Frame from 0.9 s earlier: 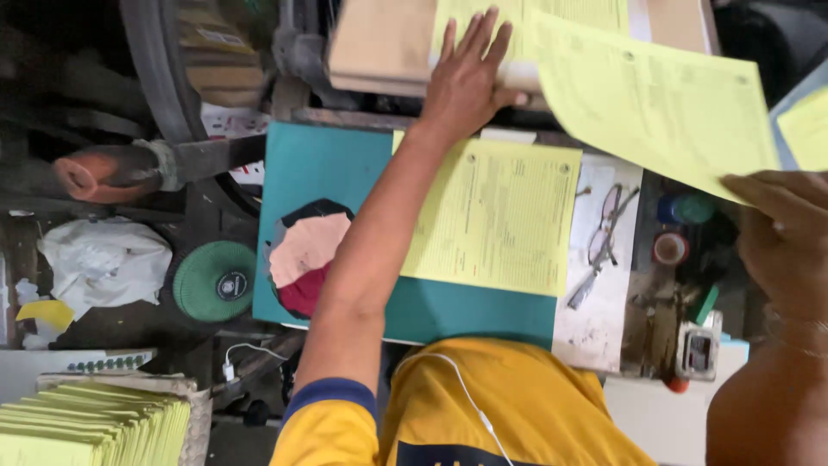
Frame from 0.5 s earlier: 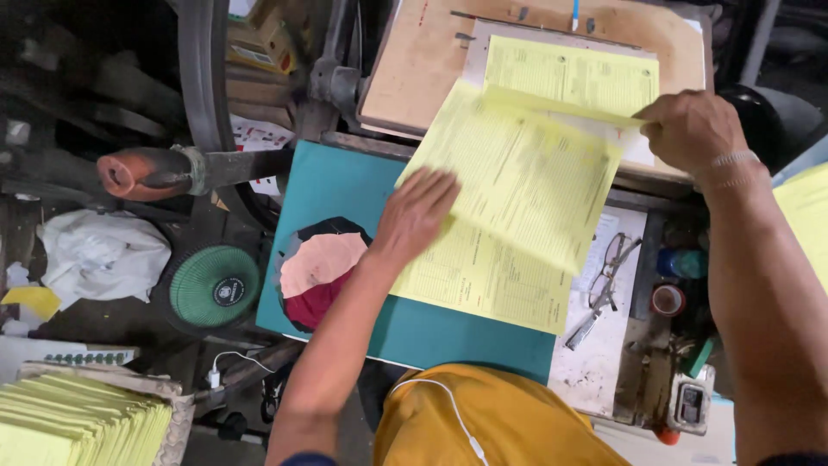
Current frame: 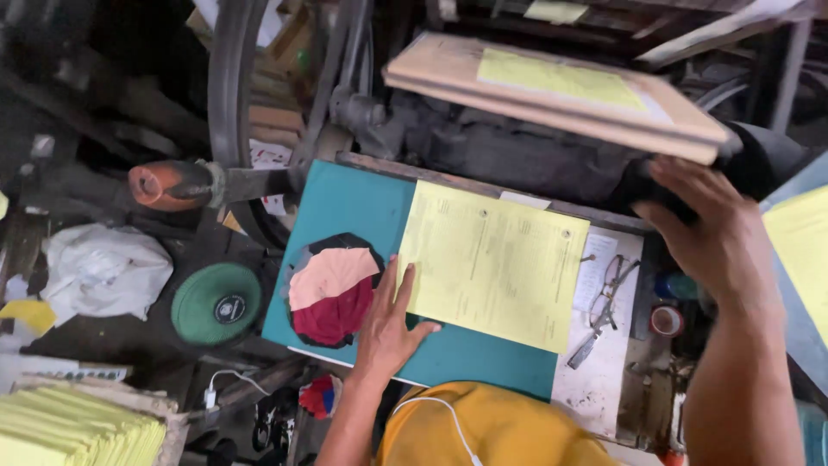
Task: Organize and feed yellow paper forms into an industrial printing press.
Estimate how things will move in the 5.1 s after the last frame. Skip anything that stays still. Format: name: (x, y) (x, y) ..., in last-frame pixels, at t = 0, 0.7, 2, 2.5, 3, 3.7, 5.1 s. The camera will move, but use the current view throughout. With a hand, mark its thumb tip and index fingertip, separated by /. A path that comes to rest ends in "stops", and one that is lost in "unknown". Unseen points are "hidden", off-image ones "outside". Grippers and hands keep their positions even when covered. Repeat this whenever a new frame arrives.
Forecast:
yellow paper form: (802, 252) outside (552, 76) (552, 76) (552, 76) (484, 267) (499, 263)
yellow paper form: hidden hidden (813, 244) (813, 244) (661, 164) (535, 99) (562, 77)
yellow paper form: hidden hidden hidden hidden hidden (775, 241) (760, 228)
left hand: (439, 332)/(410, 264) (454, 311)/(432, 241) (440, 327)/(407, 261) (439, 317)/(423, 255) (522, 208)/(517, 166) (414, 300)/(427, 273) (530, 199)/(522, 152)
right hand: (638, 211)/(656, 172) outside (625, 208)/(639, 169) unknown

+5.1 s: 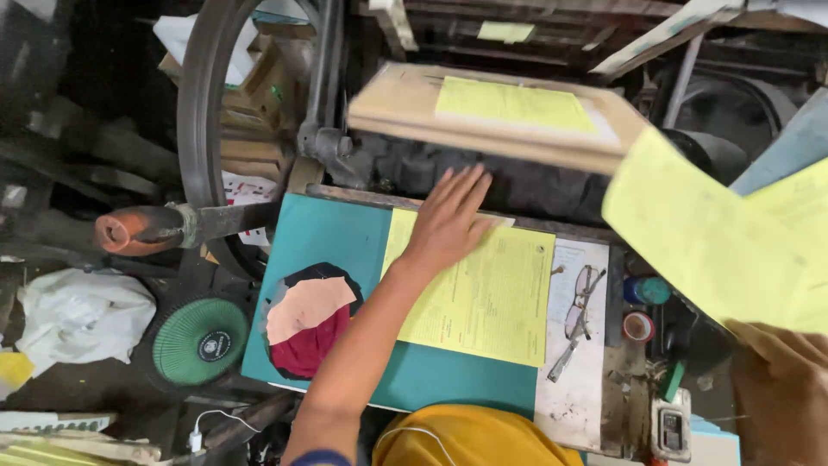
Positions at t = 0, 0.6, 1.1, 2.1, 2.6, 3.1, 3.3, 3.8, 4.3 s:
yellow paper form: (514, 105) (457, 264) (471, 284) (471, 284) hidden hidden hidden hidden hidden
yellow paper form: (712, 239) (509, 119) (508, 118) (506, 113) (457, 252) (472, 284) stops
yellow paper form: hidden (744, 244) (744, 244) (677, 218) (505, 116) hidden hidden hidden (511, 125)
yellow paper form: hidden hidden hidden hidden (692, 238) (692, 238) (692, 238) (692, 238) (576, 166)
left hand: (494, 222)/(483, 177) (400, 303)/(412, 279) (426, 349)/(397, 290) (509, 193)/(496, 146) (401, 283)/(409, 260) (426, 353)/(395, 289) (427, 349)/(398, 287) (435, 328)/(409, 265) (497, 204)/(482, 151)
right hand: (763, 311)/(758, 307) (567, 157)/(560, 152) (661, 282)/(710, 245) (721, 294)/(710, 287) (575, 150)/(565, 146) (627, 268)/(645, 226) (723, 349)/(798, 334) (770, 365)/(780, 348) (644, 223)/(628, 218)

